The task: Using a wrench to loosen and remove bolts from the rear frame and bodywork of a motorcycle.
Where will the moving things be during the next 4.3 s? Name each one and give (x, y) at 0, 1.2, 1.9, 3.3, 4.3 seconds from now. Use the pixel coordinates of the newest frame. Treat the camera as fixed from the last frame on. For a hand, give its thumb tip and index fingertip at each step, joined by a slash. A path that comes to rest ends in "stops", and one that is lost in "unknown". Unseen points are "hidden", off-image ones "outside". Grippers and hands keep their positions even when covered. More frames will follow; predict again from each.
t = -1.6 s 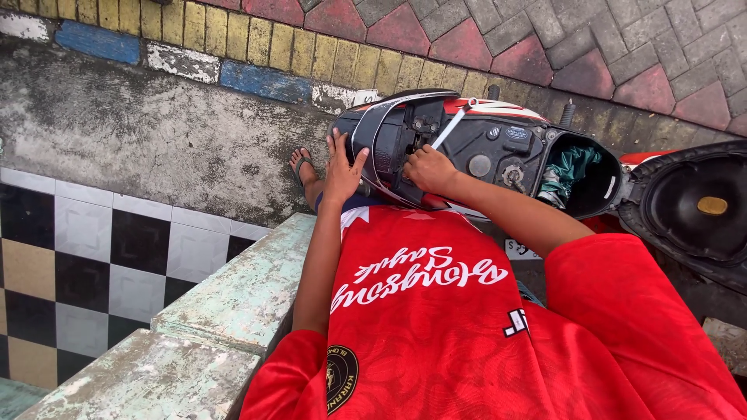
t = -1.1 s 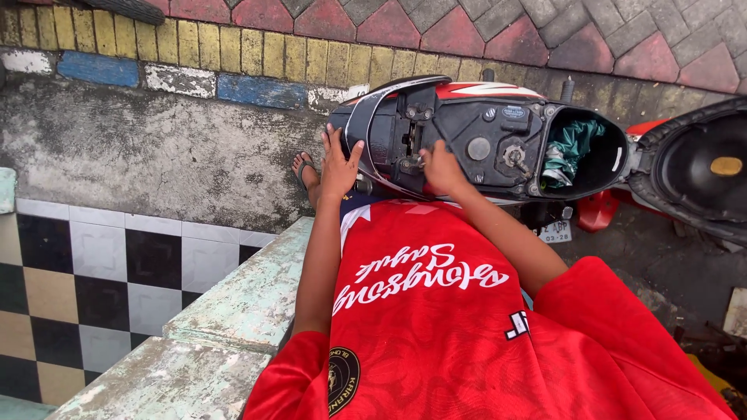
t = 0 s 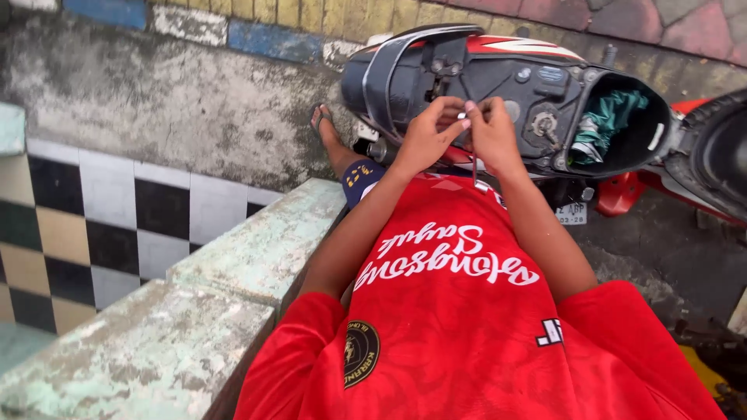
silver offset ring wrench: (473, 149) (465, 128) (469, 101) (463, 96) (483, 124)
left hand: (470, 120)/(465, 101) (405, 102)/(406, 92) (393, 113)/(378, 69) stops
right hand: (470, 104)/(471, 112) (482, 132)/(502, 140) (473, 98)/(499, 90) (469, 89)/(492, 80) (496, 124)/(516, 130)

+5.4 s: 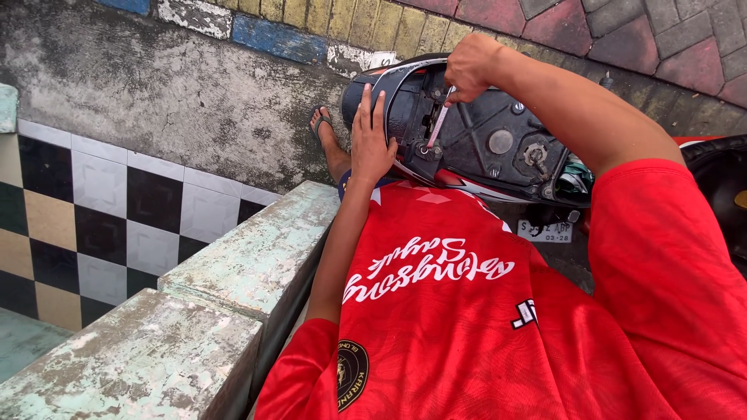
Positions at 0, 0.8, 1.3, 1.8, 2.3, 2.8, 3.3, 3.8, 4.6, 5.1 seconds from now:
silver offset ring wrench: (445, 108) (444, 172) (470, 121) (455, 102) (452, 169) (464, 112) (437, 99) (460, 168) (436, 97) (452, 179)
right hand: (442, 106)/(464, 87) (438, 169)/(438, 163) (436, 142)/(443, 137) (430, 139)/(436, 132) (439, 155)/(435, 144) (429, 151)/(427, 146) (422, 147)/(418, 148) (430, 157)/(429, 149) (431, 151)/(419, 149) (420, 159)/(428, 152)

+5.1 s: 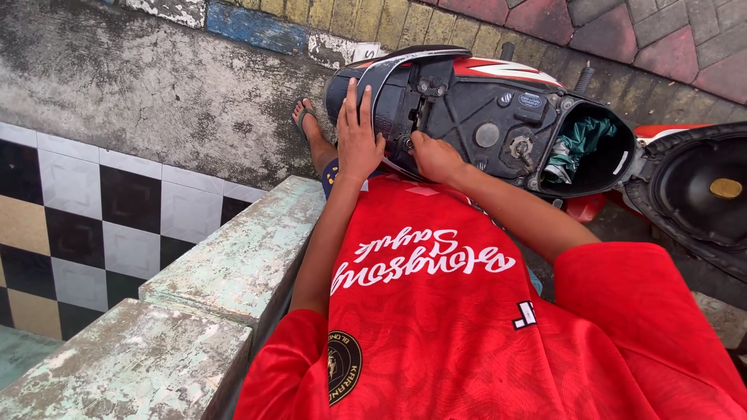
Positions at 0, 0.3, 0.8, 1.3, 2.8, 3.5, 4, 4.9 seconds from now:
silver offset ring wrench: (444, 173) (461, 155) (435, 93) (440, 164) (448, 100) (456, 110) (418, 89) (464, 128)

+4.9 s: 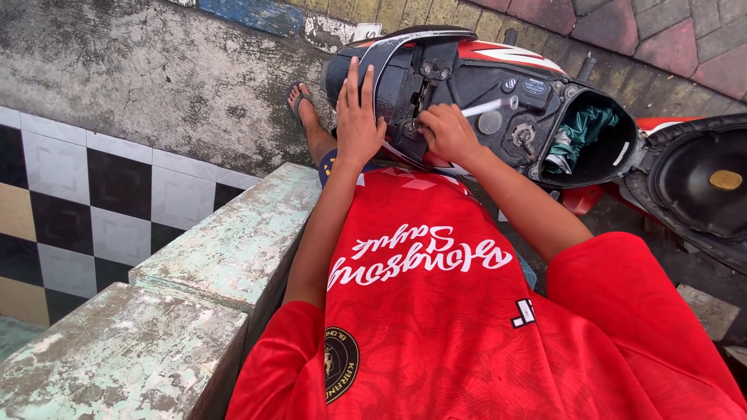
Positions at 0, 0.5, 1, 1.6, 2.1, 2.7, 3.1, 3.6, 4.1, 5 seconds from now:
silver offset ring wrench: (468, 113) (426, 70) (463, 139) (431, 72) (449, 147) (433, 74) (451, 86) (449, 141) (437, 79) (468, 126)
right hand: (421, 129)/(422, 123) (410, 126)/(408, 128) (419, 134)/(424, 125) (414, 126)/(408, 127) (417, 131)/(429, 127) (414, 124)/(410, 126) (419, 127)/(418, 125) (422, 123)/(431, 119) (416, 126)/(414, 127) (419, 134)/(423, 125)

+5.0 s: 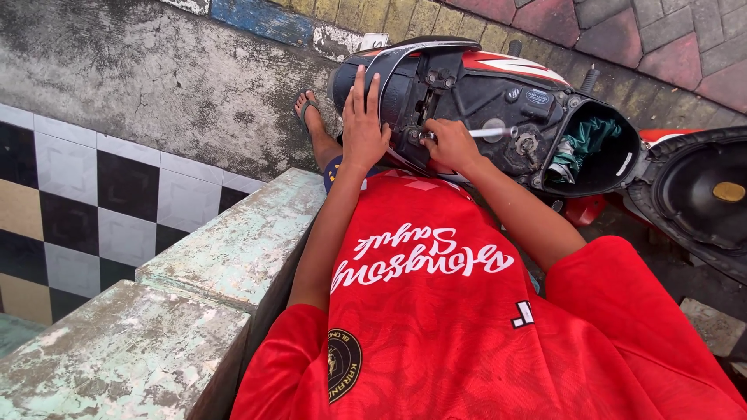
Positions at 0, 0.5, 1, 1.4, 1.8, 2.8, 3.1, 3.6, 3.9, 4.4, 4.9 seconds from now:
silver offset ring wrench: (472, 134) (462, 104) (442, 153) (461, 108) (447, 91) (451, 91) (459, 102) (468, 114) (476, 107) (539, 148) (564, 170)
left hand: (384, 122)/(377, 75) (384, 120)/(377, 75) (383, 122)/(377, 76) (384, 122)/(377, 76) (382, 123)/(375, 75) (382, 122)/(376, 76) (383, 121)/(376, 73) (387, 120)/(378, 73) (387, 119)/(383, 67) (381, 95)/(363, 59) (376, 95)/(353, 66)
right hand: (423, 141)/(427, 133) (422, 135)/(421, 131) (420, 132)/(430, 132) (418, 139)/(424, 134) (421, 136)/(415, 131) (428, 114)/(438, 102) (434, 127)/(445, 110) (437, 130)/(452, 120) (448, 115)/(463, 109) (523, 137)/(531, 144) (553, 153)/(553, 160)

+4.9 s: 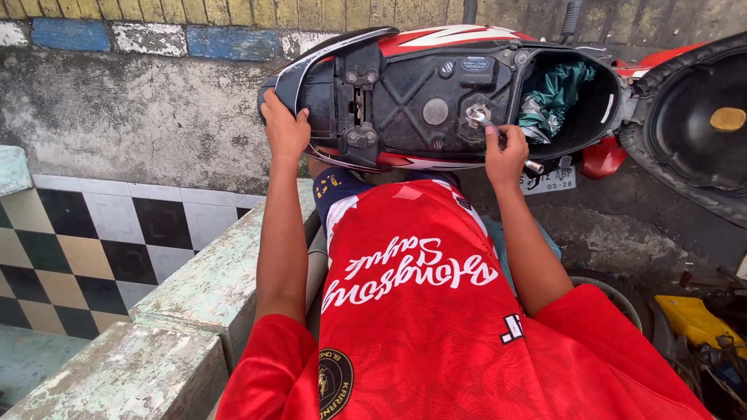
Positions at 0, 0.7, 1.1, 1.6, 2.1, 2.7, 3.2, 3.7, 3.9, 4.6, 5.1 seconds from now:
silver offset ring wrench: (508, 141) (553, 154) (518, 182) (451, 148) (449, 143) (459, 187) (514, 204) (579, 244) (575, 240) (537, 244) (543, 232)
small metal bolt: (370, 136) (370, 136) (370, 136) (370, 136) (370, 136) (371, 134) (367, 125) (367, 123) (384, 130) hidden hidden
left hand: (302, 109)/(270, 89) (296, 117)/(262, 93) (308, 118)/(264, 87) (323, 133)/(291, 79) (322, 133)/(290, 80) (371, 151)/(373, 137) (370, 138)/(367, 134) (368, 134)/(368, 133) (382, 141)/(381, 139) (506, 150)/(511, 140) (563, 219)/(561, 228)
right hand: (491, 126)/(495, 132) (548, 146)/(539, 147) (516, 168)/(510, 171) (450, 153)/(451, 147) (448, 145)/(453, 138) (453, 191)/(459, 184) (509, 205)/(515, 197) (573, 246)/(580, 238) (564, 244)/(574, 236) (529, 245)/(538, 237) (544, 255)/(555, 240)

